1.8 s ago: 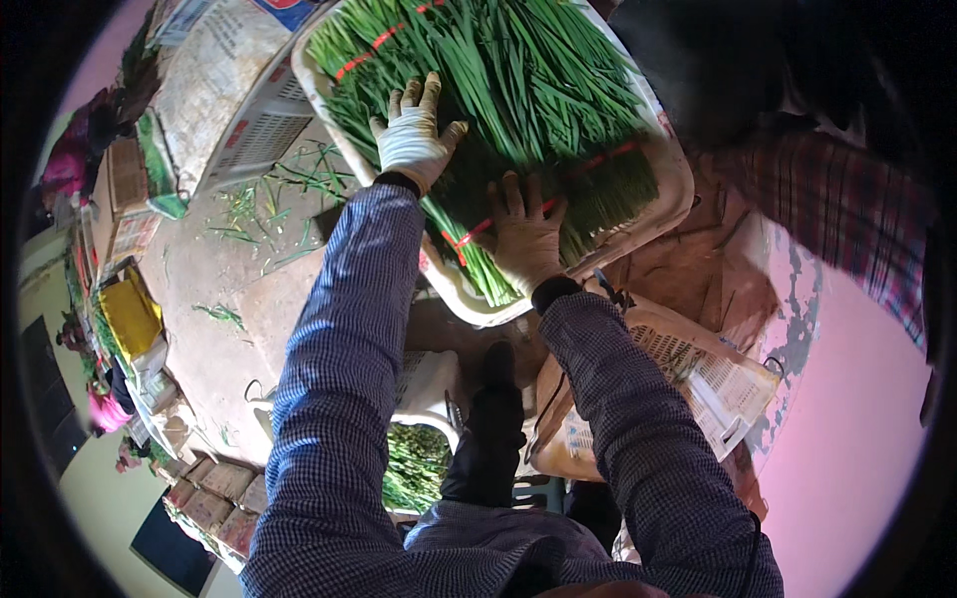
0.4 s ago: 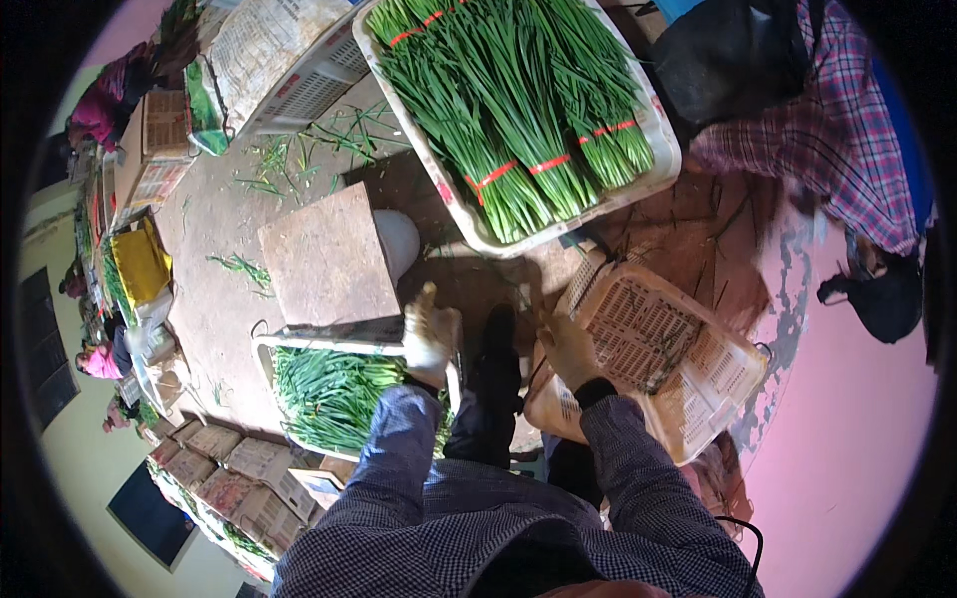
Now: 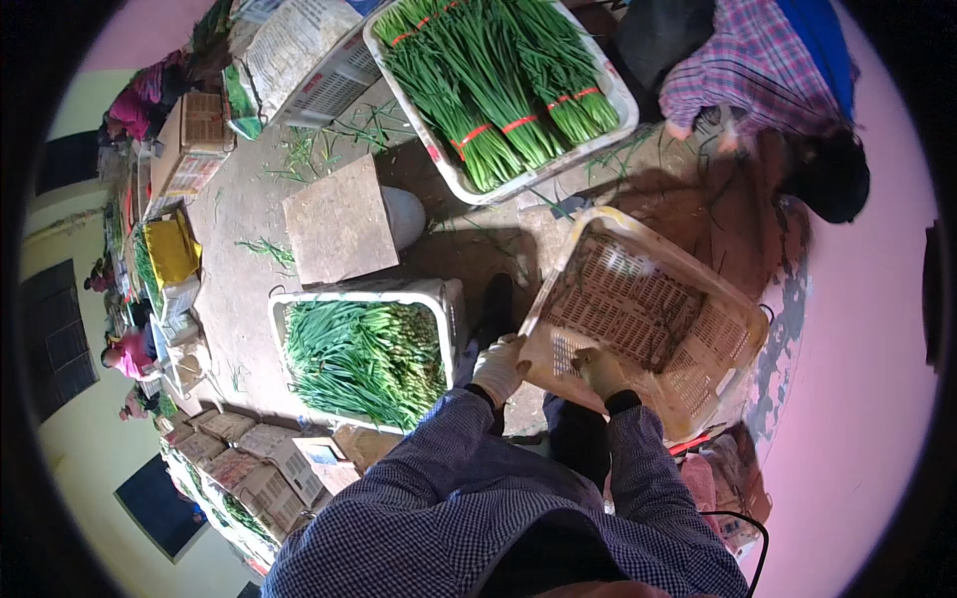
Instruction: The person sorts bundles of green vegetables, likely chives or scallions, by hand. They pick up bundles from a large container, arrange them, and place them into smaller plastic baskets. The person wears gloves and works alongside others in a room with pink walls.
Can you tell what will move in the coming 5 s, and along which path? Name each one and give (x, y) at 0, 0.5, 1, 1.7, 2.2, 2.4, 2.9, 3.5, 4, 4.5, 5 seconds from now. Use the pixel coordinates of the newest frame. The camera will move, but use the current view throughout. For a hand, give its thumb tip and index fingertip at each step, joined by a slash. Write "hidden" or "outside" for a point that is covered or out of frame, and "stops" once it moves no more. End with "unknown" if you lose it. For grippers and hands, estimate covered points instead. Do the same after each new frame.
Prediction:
left hand: (524, 361)/(520, 335) (511, 397)/(496, 377) (494, 404)/(482, 387) (455, 412)/(454, 405) (460, 395)/(462, 392) (462, 399)/(463, 396) (465, 409)/(468, 405) (465, 405)/(469, 402) (461, 395)/(462, 388) (509, 376)/(490, 342) (553, 361)/(541, 352)
right hand: (573, 362)/(575, 357) (605, 403)/(606, 401) (584, 384)/(584, 381) (506, 170)/(514, 163) (521, 196)/(523, 195) (503, 228)/(508, 225) (486, 116)/(478, 100) (493, 91)/(497, 92) (540, 250)/(540, 249) (590, 401)/(599, 387) (617, 426)/(630, 408)

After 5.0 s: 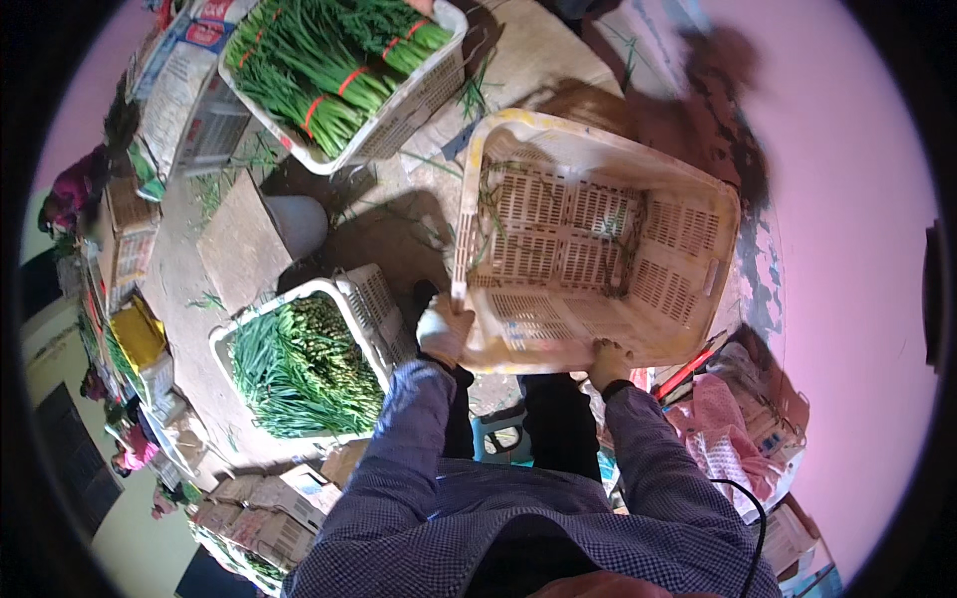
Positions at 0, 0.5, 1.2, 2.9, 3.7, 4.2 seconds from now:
empty tan plastic basket: (591, 244) (618, 250) (617, 248) (611, 257) (627, 257) (635, 290)
left hand: (470, 312)/(457, 307) (577, 359)/(552, 349) (587, 351)/(568, 345) (584, 376)/(566, 359) (619, 378)/(598, 357) (688, 459)/(668, 438)
right hand: (588, 367)/(597, 342) (645, 372)/(652, 347) (632, 371)/(631, 352) (636, 383)/(637, 358) (638, 379)/(639, 358) (629, 427)/(631, 415)

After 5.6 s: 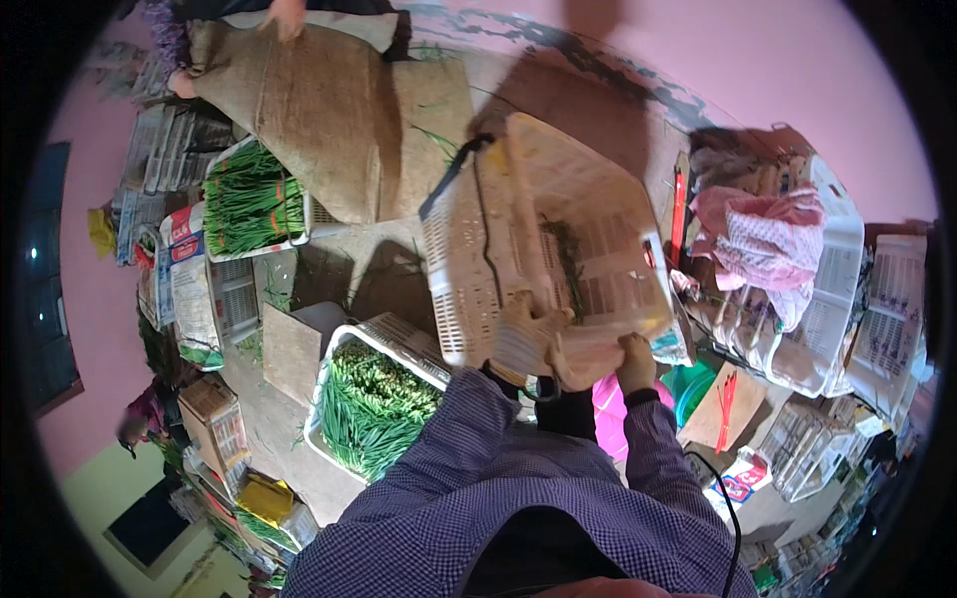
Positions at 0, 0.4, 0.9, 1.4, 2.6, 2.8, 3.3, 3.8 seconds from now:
empty tan plastic basket: (541, 251) (541, 246) (512, 218) (515, 237) (529, 261) (537, 252) (597, 155) (570, 201)
left hand: (567, 312)/(539, 319) (512, 293)/(496, 304) (394, 192)/(402, 198) (424, 265)/(429, 279) (439, 324)/(420, 327) (448, 316)/(429, 319) (512, 252)/(498, 260) (519, 285)/(508, 289)
right hand: (623, 351)/(619, 341) (605, 333)/(602, 329) (554, 235)/(553, 223) (583, 297)/(573, 276) (606, 314)/(603, 313) (616, 301)/(617, 300) (660, 228)/(662, 222) (650, 240)/(650, 238)

